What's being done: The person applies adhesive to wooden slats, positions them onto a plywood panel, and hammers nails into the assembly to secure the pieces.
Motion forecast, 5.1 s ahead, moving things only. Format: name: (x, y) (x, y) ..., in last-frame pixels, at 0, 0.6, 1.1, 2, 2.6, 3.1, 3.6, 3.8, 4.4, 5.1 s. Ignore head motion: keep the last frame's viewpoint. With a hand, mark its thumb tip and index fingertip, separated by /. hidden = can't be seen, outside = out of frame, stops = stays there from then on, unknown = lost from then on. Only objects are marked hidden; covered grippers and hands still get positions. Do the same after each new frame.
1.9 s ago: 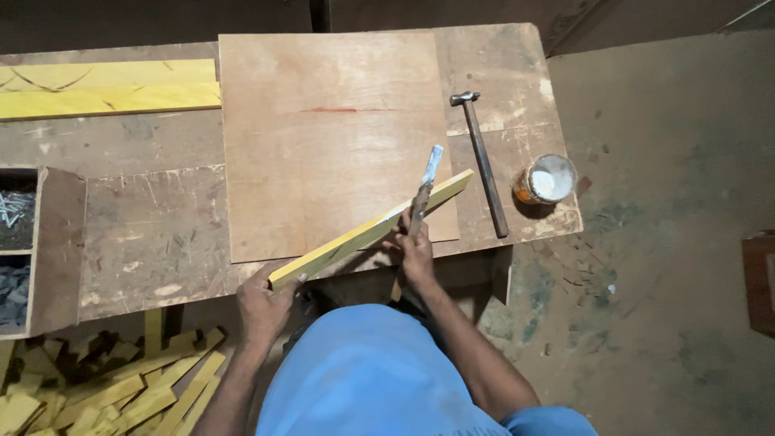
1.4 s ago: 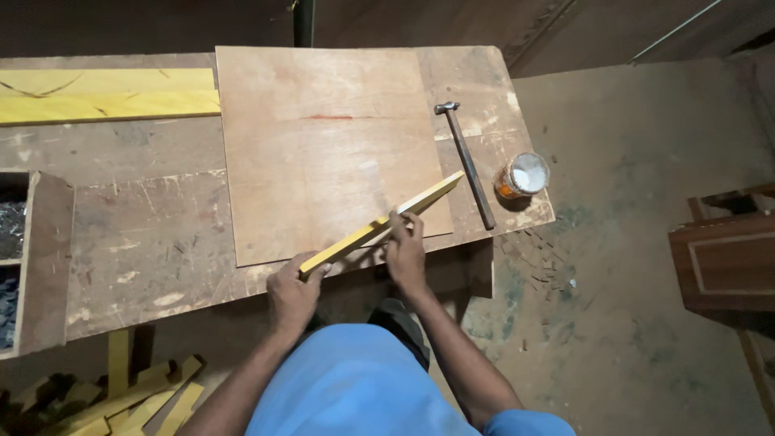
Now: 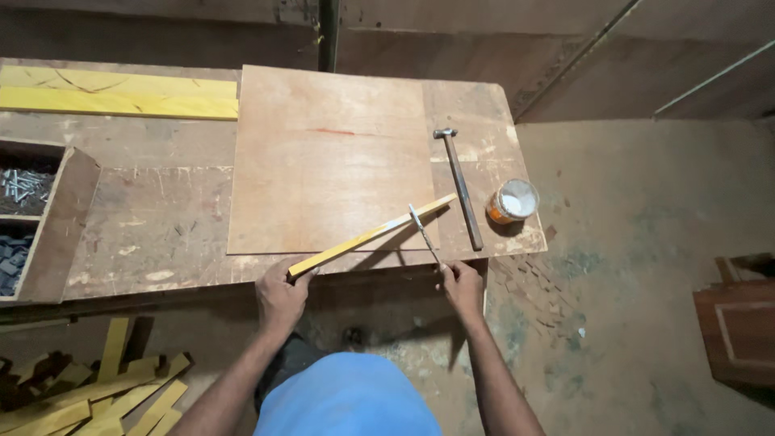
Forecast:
yellow wooden slat with glued edge: (374, 234) (368, 235) (365, 228) (360, 228) (349, 228) (349, 231) (353, 232) (353, 231) (345, 257) (370, 260)
wooden glue spreader stick: (436, 254) (377, 295) (367, 273) (346, 280) (367, 290) (327, 313) (343, 298) (345, 283) (525, 263) (559, 247)
left hand: (313, 270)/(306, 258) (310, 262)/(304, 251) (311, 259)/(303, 247) (306, 263)/(303, 251) (302, 259)/(296, 246) (298, 262)/(299, 247) (300, 266)/(302, 249) (302, 267)/(300, 252) (264, 289)/(265, 278) (271, 292)/(274, 285)
right hand: (439, 265)/(435, 268) (393, 310)/(393, 300) (386, 292)/(383, 284) (355, 307)/(354, 293) (369, 320)/(368, 304) (343, 336)/(343, 318) (345, 337)/(342, 318) (339, 330)/(338, 313) (520, 258)/(532, 257) (465, 237)/(467, 219)

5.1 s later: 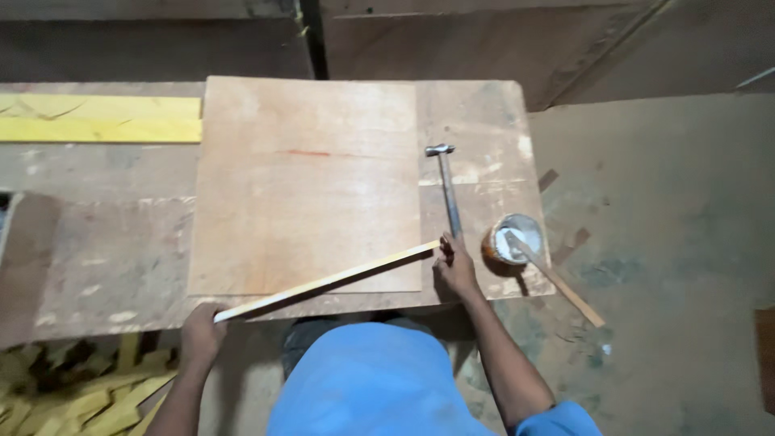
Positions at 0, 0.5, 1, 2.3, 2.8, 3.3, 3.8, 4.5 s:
yellow wooden slat with glued edge: (329, 281) (323, 302) (321, 293) (323, 294) (325, 294) (325, 294) hidden hidden
square plywood panel: (308, 185) (308, 185) (308, 185) (308, 185) (319, 175) (313, 176) (313, 182) (322, 186)
left hand: (222, 316)/(226, 307) (214, 309)/(211, 298) (218, 310)/(211, 299) (212, 317)/(209, 288) (205, 276)/(208, 282) (199, 285)/(196, 284) (213, 296)/(204, 289) (222, 297)/(213, 290)
right hand: (440, 258)/(444, 236) (431, 302)/(430, 290) (427, 280)/(430, 269) (440, 282)/(435, 264) (437, 253)/(437, 259) (445, 263)/(446, 257) (442, 267)/(446, 261) (440, 274)/(448, 269)

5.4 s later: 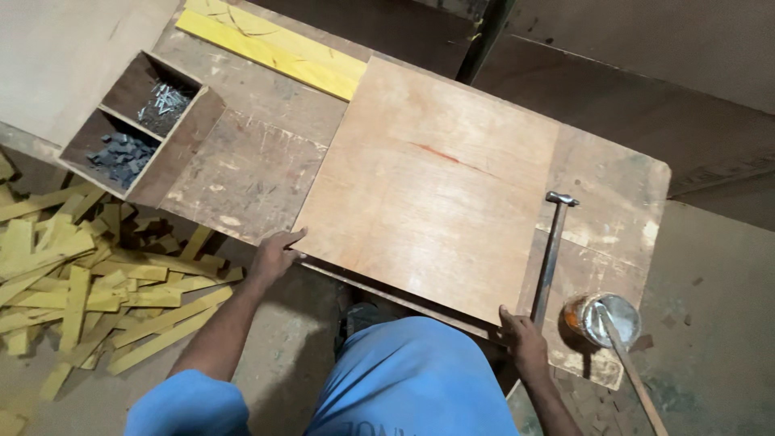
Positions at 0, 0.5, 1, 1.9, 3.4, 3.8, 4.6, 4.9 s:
plain yellow wooden slat: (265, 56) (265, 56) (265, 56) (265, 56) (265, 56) (260, 52) (262, 52) (312, 88)
left hand: (300, 254)/(304, 227) (298, 257)/(301, 230) (299, 257)/(287, 231) (303, 251)/(300, 238) (319, 96)/(331, 76) (327, 102)/(336, 77) (311, 86)/(323, 71) (337, 96)/(337, 92)
right hand: (513, 337)/(502, 308) (505, 328)/(500, 318) (505, 321)/(515, 308) (522, 294)/(509, 308) (510, 273)/(498, 289) (507, 273)/(488, 284) (513, 277)/(495, 293) (512, 287)/(501, 302)

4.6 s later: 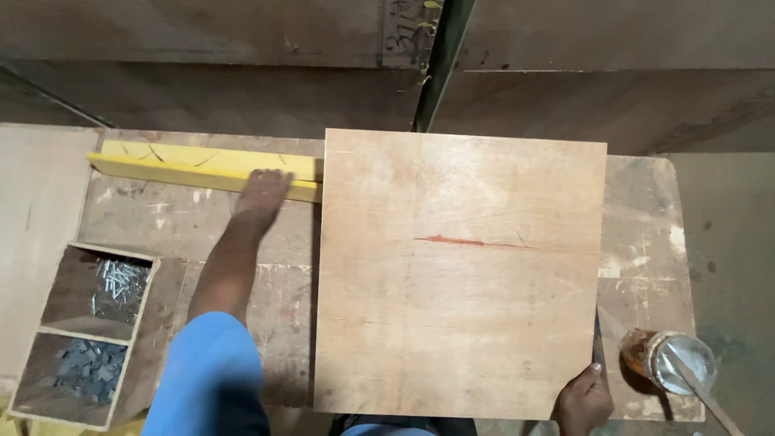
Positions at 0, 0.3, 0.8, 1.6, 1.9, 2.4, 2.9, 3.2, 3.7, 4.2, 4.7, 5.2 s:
square plywood panel: (460, 274) (464, 278) (453, 298) (457, 280) (455, 275) (468, 252) (451, 262) (450, 263) (447, 260) (441, 259) (449, 287) (468, 297)
plain yellow wooden slat: (208, 177) (280, 190) (303, 212) (321, 185) (319, 188) (326, 192) stops
left hand: (281, 196)/(289, 175) (313, 190)/(311, 185) (278, 213)/(274, 202) (317, 188)/(310, 174) (319, 198)/(309, 169) (305, 381)/(308, 346) (332, 409)/(336, 382) (334, 412)/(336, 384) (328, 407)/(327, 387) (340, 399)/(329, 378) (341, 402)/(313, 363) (349, 405)/(330, 369)
right hand: (593, 362)/(573, 377) (590, 366)/(579, 380) (579, 378)/(572, 391) (591, 365)/(578, 385) (594, 363)/(586, 379) (610, 355)/(604, 370) (607, 358)/(602, 371) (608, 360)/(603, 372) (605, 354)/(601, 366) (595, 349)/(588, 362) (578, 420)/(590, 378) (588, 433)/(594, 403)

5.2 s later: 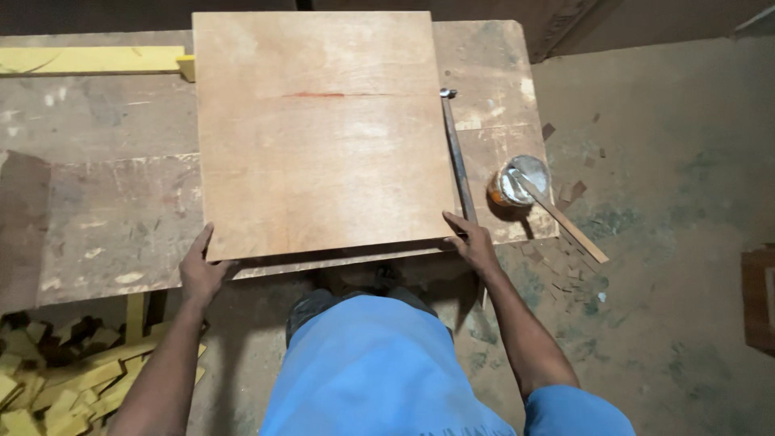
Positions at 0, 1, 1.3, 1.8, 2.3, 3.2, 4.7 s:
plain yellow wooden slat: (186, 67) (186, 67) (186, 67) (186, 67) (186, 67) (177, 61) (176, 40)
left hand: (234, 258)/(209, 225) (238, 261)/(214, 226) (235, 261)/(211, 226) (239, 260)/(217, 227) (171, 191)/(159, 175) (187, 60)/(182, 51) (168, 68)/(148, 39)
right hand: (447, 240)/(447, 213) (451, 234)/(450, 209) (448, 234)/(450, 209) (455, 191)/(449, 217) (449, 189)/(450, 202) (436, 180)/(432, 200) (438, 178)/(435, 204)

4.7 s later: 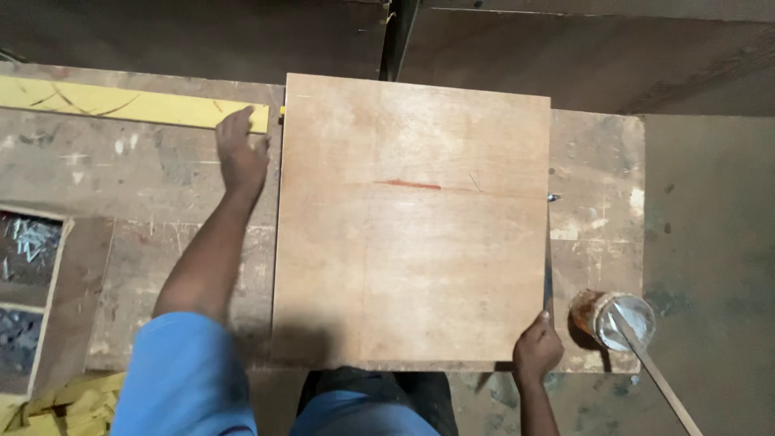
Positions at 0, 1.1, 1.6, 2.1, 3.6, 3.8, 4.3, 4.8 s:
yellow wooden slat with glued edge: hidden (406, 352) (403, 354) (405, 362) (414, 368) (417, 371) (410, 363) (398, 346)
square plywood panel: (413, 222) (415, 236) (412, 240) (415, 249) (424, 258) (428, 260) (419, 254) (410, 238)
left hand: (266, 141)/(253, 112) (284, 340)/(268, 332) (281, 333)/(267, 325) (281, 340)/(261, 322) (288, 360)/(286, 349) (287, 361)/(287, 349) (288, 362)/(285, 352) (279, 332)/(269, 324)
right hand: (541, 313)/(528, 336) (536, 349)/(535, 341) (538, 363)/(540, 355) (538, 374)/(535, 362) (539, 367)/(537, 359) (540, 372)/(538, 364) (537, 362)/(540, 352) (534, 347)/(536, 342)

